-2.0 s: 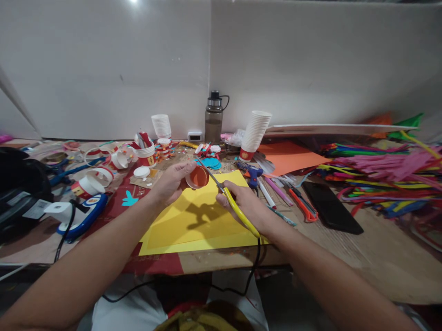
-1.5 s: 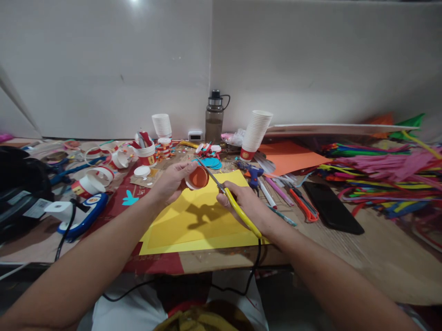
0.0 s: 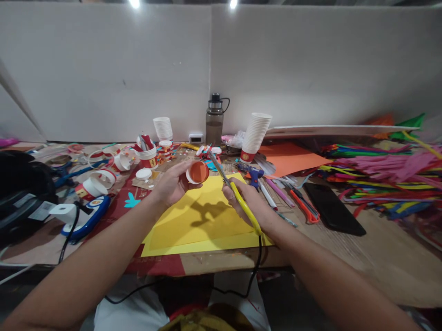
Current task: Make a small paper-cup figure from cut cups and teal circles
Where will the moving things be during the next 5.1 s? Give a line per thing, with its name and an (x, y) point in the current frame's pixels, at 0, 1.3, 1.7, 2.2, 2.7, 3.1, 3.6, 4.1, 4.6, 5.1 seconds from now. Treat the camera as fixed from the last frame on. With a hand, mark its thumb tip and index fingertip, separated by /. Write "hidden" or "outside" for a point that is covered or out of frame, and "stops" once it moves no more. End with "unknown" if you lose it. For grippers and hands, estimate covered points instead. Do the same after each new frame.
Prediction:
cut paper cup base with orange circle: (198, 173) (172, 161) (171, 161) (171, 165) (173, 167) (170, 168) (176, 167) (172, 170) (170, 168) (194, 172)
yellow-handled scissors: (231, 187) (216, 203) (218, 201) (219, 204) (219, 204) (219, 204) (221, 206) (218, 206) (214, 190) (216, 175)
orange paper scrap: hidden (189, 194) (189, 194) (189, 194) (179, 194) outside hidden hidden hidden hidden
left hand: (192, 160)/(197, 161) (167, 154)/(174, 150) (167, 153)/(168, 150) (169, 156)/(170, 155) (168, 157)/(171, 157) (170, 158)/(170, 157) (175, 157)/(172, 156) (173, 155)/(172, 161) (170, 152)/(167, 157) (197, 161)/(193, 160)
right hand: (220, 188)/(231, 196) (215, 217)/(214, 201) (229, 209)/(215, 199) (194, 192)/(192, 185) (189, 187)/(184, 185) (166, 254)/(161, 241) (232, 208)/(221, 196) (233, 205)/(220, 202) (222, 196)/(211, 180) (200, 186)/(207, 171)

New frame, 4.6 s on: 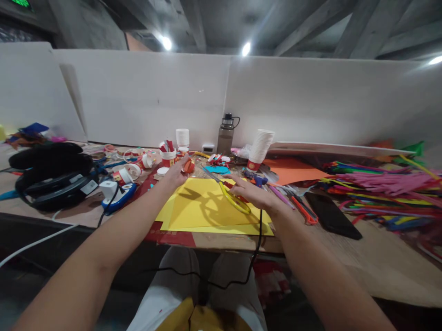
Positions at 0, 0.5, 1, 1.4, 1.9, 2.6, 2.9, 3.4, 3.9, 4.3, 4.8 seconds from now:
cut paper cup base with orange circle: (188, 166) (208, 170) (215, 176) (210, 172) stops
yellow-handled scissors: (223, 187) (227, 172) (232, 175) (240, 173) (227, 181) stops
left hand: (189, 153)/(187, 157) (212, 161)/(208, 160) (222, 172)/(219, 170) (213, 162)/(212, 163) (204, 158)/(206, 158) (205, 160)/(208, 159) (205, 160)/(209, 157) (205, 159)/(206, 159) (206, 160)/(208, 158) stops
right hand: (230, 191)/(221, 179) (214, 178)/(219, 170) (219, 180)/(226, 167) (229, 179)/(233, 164) (218, 185)/(224, 174) stops

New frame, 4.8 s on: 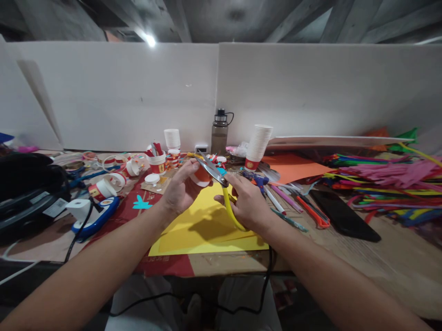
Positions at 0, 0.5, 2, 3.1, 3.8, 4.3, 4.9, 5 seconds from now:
left hand: (200, 163)/(204, 160) (199, 164)/(204, 161) (203, 169)/(208, 165) (200, 168)/(203, 164) (202, 172)/(204, 167) stops

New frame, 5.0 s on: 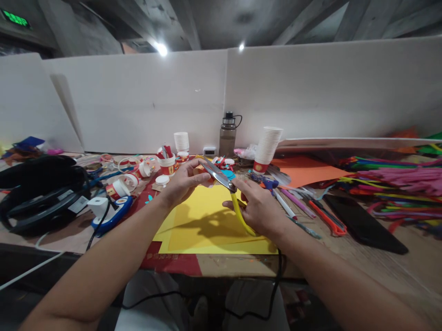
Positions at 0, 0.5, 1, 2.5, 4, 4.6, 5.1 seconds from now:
cut paper cup base with orange circle: (205, 175) (203, 175) (202, 172) (220, 183) (215, 175) (222, 189) (210, 175)
yellow-handled scissors: (233, 193) (233, 193) (235, 191) (245, 184) (245, 181) (240, 186) (243, 186)
left hand: (210, 176)/(210, 169) (210, 177)/(210, 171) (210, 176)/(208, 169) (214, 175)/(219, 174) (208, 167)/(213, 165) (222, 178)/(226, 180) (202, 164)/(207, 166)
right hand: (223, 203)/(228, 183) (223, 203)/(227, 182) (223, 199)/(228, 188) (226, 189)/(235, 176) (227, 185)/(235, 176) (223, 195)/(229, 178) (228, 188)/(234, 177)

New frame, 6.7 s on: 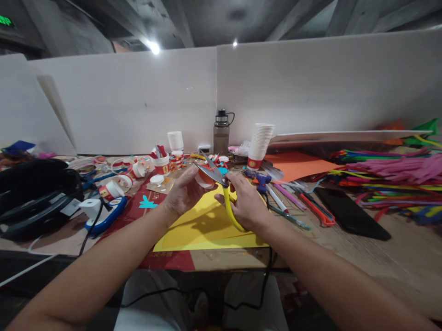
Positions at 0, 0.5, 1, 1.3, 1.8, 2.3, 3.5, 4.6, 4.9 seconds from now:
left hand: (198, 166)/(206, 167) (198, 166)/(205, 166) (197, 165)/(204, 164) (197, 167)/(204, 165) (198, 168)/(205, 166) (198, 167)/(205, 167) (198, 169)/(205, 167) (205, 178)/(205, 170) (206, 181)/(205, 173)

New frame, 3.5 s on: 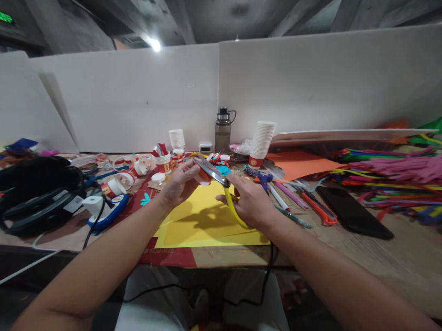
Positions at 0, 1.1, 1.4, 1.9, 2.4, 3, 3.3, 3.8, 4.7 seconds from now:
cut paper cup base with orange circle: (202, 175) (203, 175) (203, 175) (202, 175) (204, 188) (205, 182) (209, 186) (218, 184) (212, 173)
yellow-handled scissors: (227, 188) (228, 188) (228, 188) (228, 189) (232, 186) (234, 194) (237, 196) stops
left hand: (200, 166)/(206, 165) (207, 176)/(206, 168) (208, 178)/(206, 171) (207, 178)/(205, 172) (215, 182)/(211, 188) (207, 172)/(211, 175) (211, 175)/(216, 179) (211, 172)/(221, 181) (212, 175)/(212, 164)
right hand: (217, 195)/(223, 180) (218, 196)/(224, 182) (218, 196)/(223, 180) (217, 197)/(221, 180) (226, 191)/(233, 183) (233, 196)/(235, 189) (215, 198)/(221, 170) (218, 189)/(217, 181) (227, 186)/(228, 174)

